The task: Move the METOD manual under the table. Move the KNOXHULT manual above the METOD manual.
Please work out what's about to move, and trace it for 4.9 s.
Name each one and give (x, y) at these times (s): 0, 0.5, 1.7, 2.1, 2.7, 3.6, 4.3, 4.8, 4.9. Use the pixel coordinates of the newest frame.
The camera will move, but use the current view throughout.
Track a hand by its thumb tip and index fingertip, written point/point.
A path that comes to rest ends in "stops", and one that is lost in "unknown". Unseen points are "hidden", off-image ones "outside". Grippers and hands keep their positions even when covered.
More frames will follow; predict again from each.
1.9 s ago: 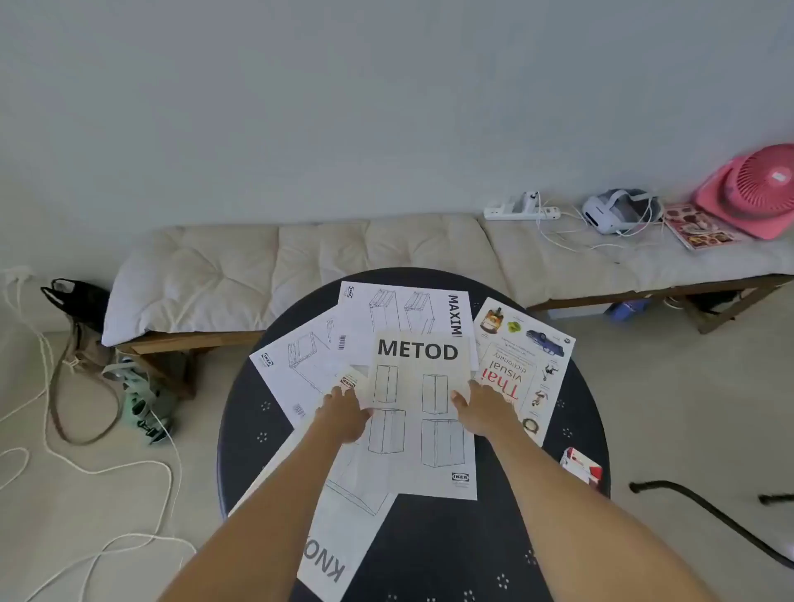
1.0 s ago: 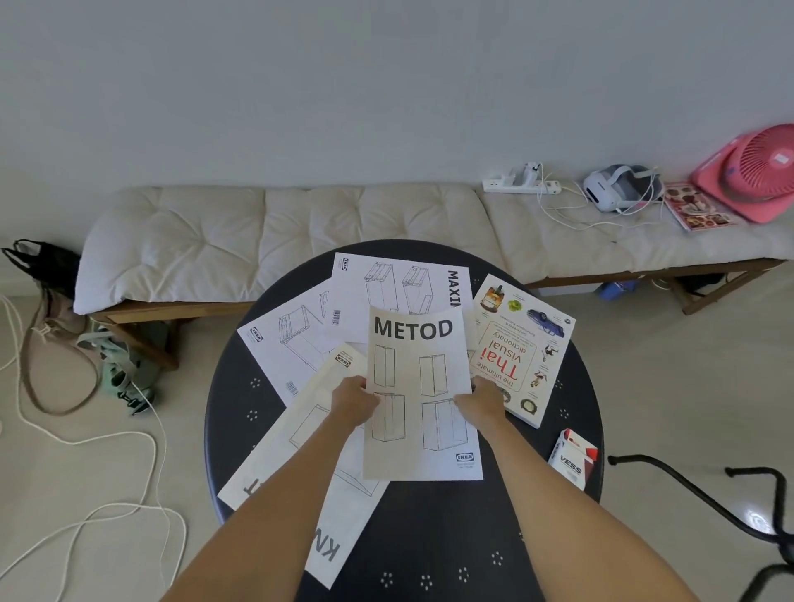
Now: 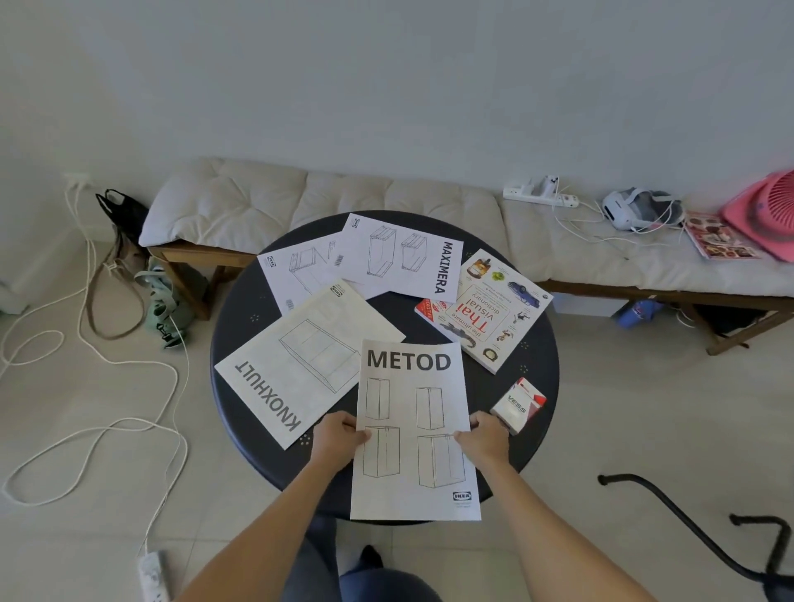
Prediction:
METOD manual: (414, 427) (412, 429) (407, 448) stops
KNOXHULT manual: (310, 360) (310, 360) (306, 355) (288, 342) (364, 319) (406, 379) (386, 370) (392, 361) (403, 369)
left hand: (369, 433)/(362, 431) (359, 422)/(343, 417) (251, 354)/(246, 353) (224, 324)/(239, 319) (306, 318)/(310, 311) (345, 368)/(351, 362) (366, 381)/(363, 365) (361, 363)/(364, 341) (365, 364)/(371, 342)
right hand: (460, 434)/(462, 431) (455, 421)/(464, 412) (323, 397)/(328, 400) (325, 361)/(329, 355) (391, 335)/(400, 325) (468, 417)/(477, 415) (441, 414)/(444, 405) (464, 398)/(464, 386) (463, 389)/(458, 382)

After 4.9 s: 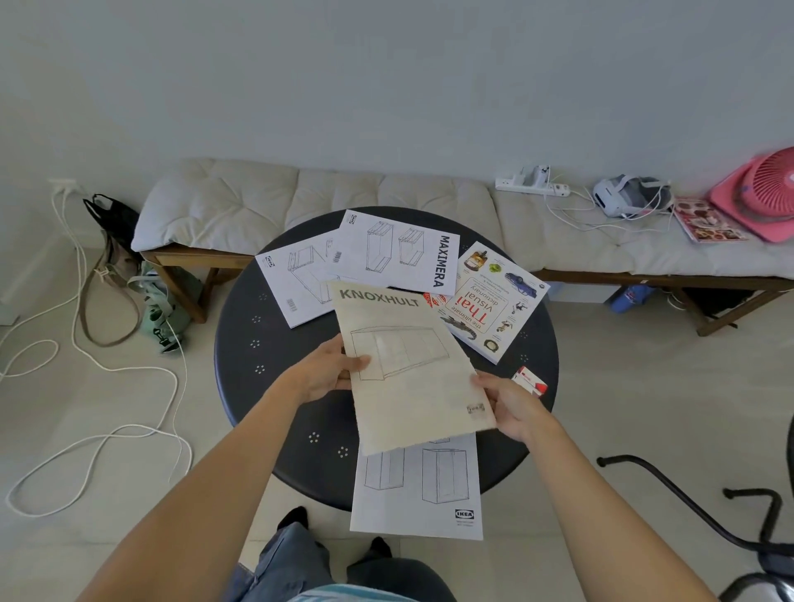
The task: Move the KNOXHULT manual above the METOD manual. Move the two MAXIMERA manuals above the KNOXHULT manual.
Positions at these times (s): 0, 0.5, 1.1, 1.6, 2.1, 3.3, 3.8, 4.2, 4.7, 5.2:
KNOXHULT manual: (407, 364) (424, 417) (416, 441) (389, 411) (394, 420) (405, 448) (405, 448) (405, 448) hidden hidden
white MAXIMERA manual: (397, 252) (397, 252) (397, 252) (397, 252) (397, 252) (394, 246) (379, 274) (376, 351) (384, 396) (385, 395)
left hand: (371, 361)/(375, 339) (382, 420)/(393, 405) (380, 435)/(355, 423) (346, 398)/(335, 400) (340, 380)/(316, 373) (352, 272)/(338, 274) (324, 294)/(329, 294) (319, 350)/(324, 347) (336, 393)/(330, 392) (335, 382)/(325, 381)
right hand: (467, 381)/(462, 374) (463, 393)/(465, 371) (469, 427)/(476, 418) (447, 394)/(438, 392) (430, 385)/(438, 372) (401, 262)/(405, 272) (404, 295)/(420, 282) (424, 352)/(424, 338) (430, 395)/(433, 397) (424, 388)/(440, 381)

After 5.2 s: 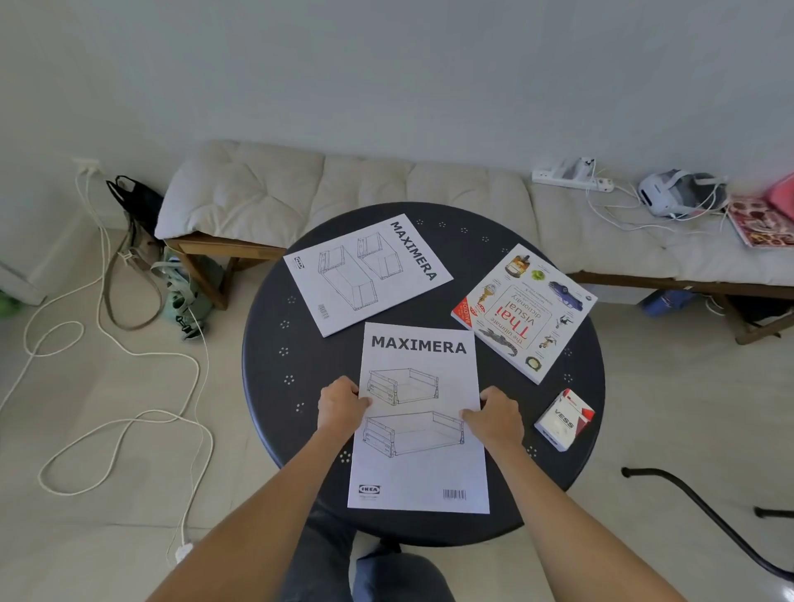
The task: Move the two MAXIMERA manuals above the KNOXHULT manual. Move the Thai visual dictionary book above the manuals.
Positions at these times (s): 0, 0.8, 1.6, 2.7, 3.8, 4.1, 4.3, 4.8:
white MAXIMERA manual: (367, 272) (367, 272) (370, 274) (421, 411) (408, 445) stops
Thai visual dictionary book: (526, 312) (526, 312) (526, 312) (526, 312) (526, 312) (525, 310) (524, 310) (514, 282)
left hand: (367, 396)/(357, 395) (321, 260)/(311, 247) (323, 242)/(320, 242) (365, 405)/(366, 405) (446, 309)/(432, 318) (470, 307)/(463, 317) (476, 306)/(465, 311) (477, 279)/(467, 278)
right hand: (462, 408)/(478, 401) (394, 297)/(396, 304) (380, 293)/(386, 287) (472, 424)/(467, 418) (540, 355)/(552, 358) (542, 352)/(550, 359) (544, 345)/(550, 355) (536, 311)/(538, 310)

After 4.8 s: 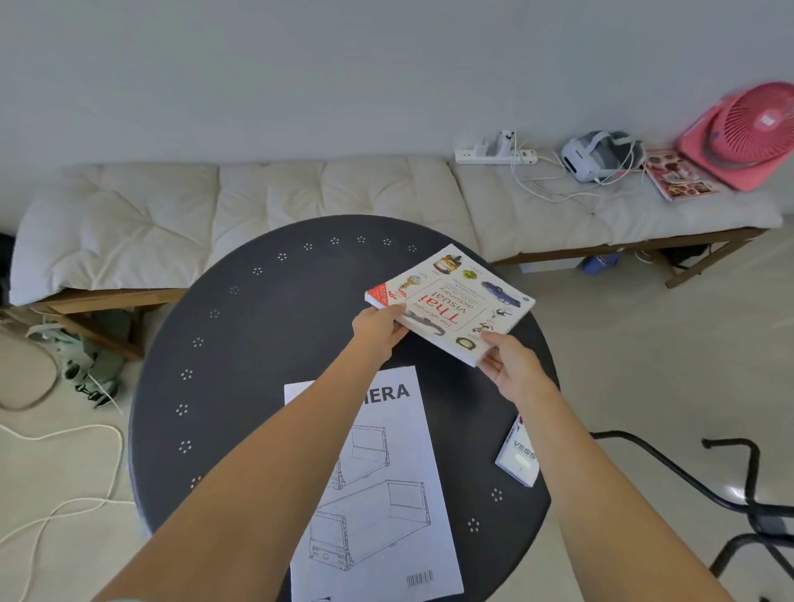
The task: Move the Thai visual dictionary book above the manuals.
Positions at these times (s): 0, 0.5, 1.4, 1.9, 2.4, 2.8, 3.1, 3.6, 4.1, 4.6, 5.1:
white MAXIMERA manual: (371, 480) (371, 480) (371, 480) (371, 480) (371, 480) (371, 480) (371, 480) (357, 346) (350, 259) (321, 286) (323, 286)
Thai visual dictionary book: (449, 302) (383, 334) (360, 434) (355, 453) (369, 492) (369, 489) (370, 491) (366, 484) (345, 405) (311, 374) (313, 371)
left hand: (406, 309)/(396, 307) (343, 361)/(332, 336) (264, 425)/(269, 418) (314, 468)/(310, 429) (327, 496)/(317, 484) (332, 493)/(279, 482) (329, 499)/(299, 499) (325, 493)/(295, 479) (294, 418)/(271, 394) (250, 400)/(240, 373) (251, 394)/(241, 366)
right hand: (476, 337)/(480, 332) (425, 370)/(425, 363) (423, 445)/(421, 424) (431, 462)/(419, 451) (413, 489)/(430, 483) (410, 486)/(444, 469) (400, 488)/(417, 481) (400, 483)/(421, 465) (380, 415)/(391, 387) (360, 379)/(366, 355) (361, 374)/(367, 350)

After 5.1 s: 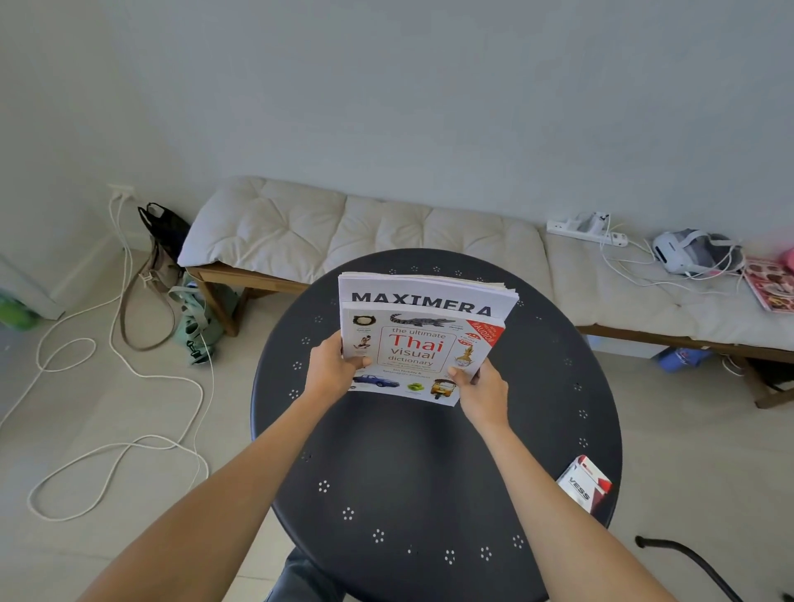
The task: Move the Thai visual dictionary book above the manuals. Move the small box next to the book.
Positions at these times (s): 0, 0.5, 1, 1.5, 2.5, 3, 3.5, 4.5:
white MAXIMERA manual: (426, 299) (411, 251) (377, 272) (382, 254) stops
Thai visual dictionary book: (416, 355) (403, 328) (382, 334) (380, 311) stops
small red and white box: (582, 485) (582, 485) (582, 485) (582, 485) (582, 485) (581, 487) (527, 422) (453, 300)
left hand: (366, 359)/(362, 338) (360, 336)/(353, 332) (347, 334)/(336, 340) (349, 309)/(333, 310) (425, 388)/(422, 361) (452, 422)/(450, 387) (424, 414)/(421, 379) (401, 406)/(400, 378)
right hand: (451, 369)/(458, 353) (444, 351)/(450, 341) (415, 339)/(423, 343) (416, 321)/(432, 327) (527, 418)/(545, 410) (549, 480)/(586, 466) (504, 431)/(528, 410) (439, 311)/(470, 297)

